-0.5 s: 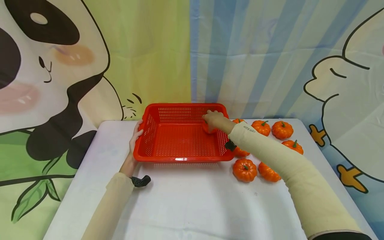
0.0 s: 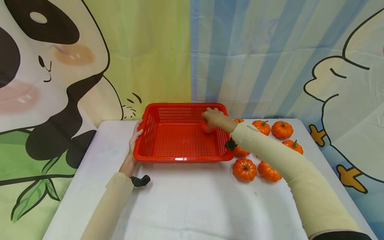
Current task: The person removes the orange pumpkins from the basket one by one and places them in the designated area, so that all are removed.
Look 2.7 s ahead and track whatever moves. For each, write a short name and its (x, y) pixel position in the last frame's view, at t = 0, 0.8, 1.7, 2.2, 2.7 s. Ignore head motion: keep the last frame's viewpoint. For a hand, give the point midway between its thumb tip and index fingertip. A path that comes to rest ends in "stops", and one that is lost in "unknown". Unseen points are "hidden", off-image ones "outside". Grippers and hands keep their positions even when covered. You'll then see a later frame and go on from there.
small orange pumpkin: (209, 125) (207, 121) (226, 129) (272, 142) (303, 171)
right hand: (204, 126) (203, 123) (223, 127) (272, 139) (307, 168)

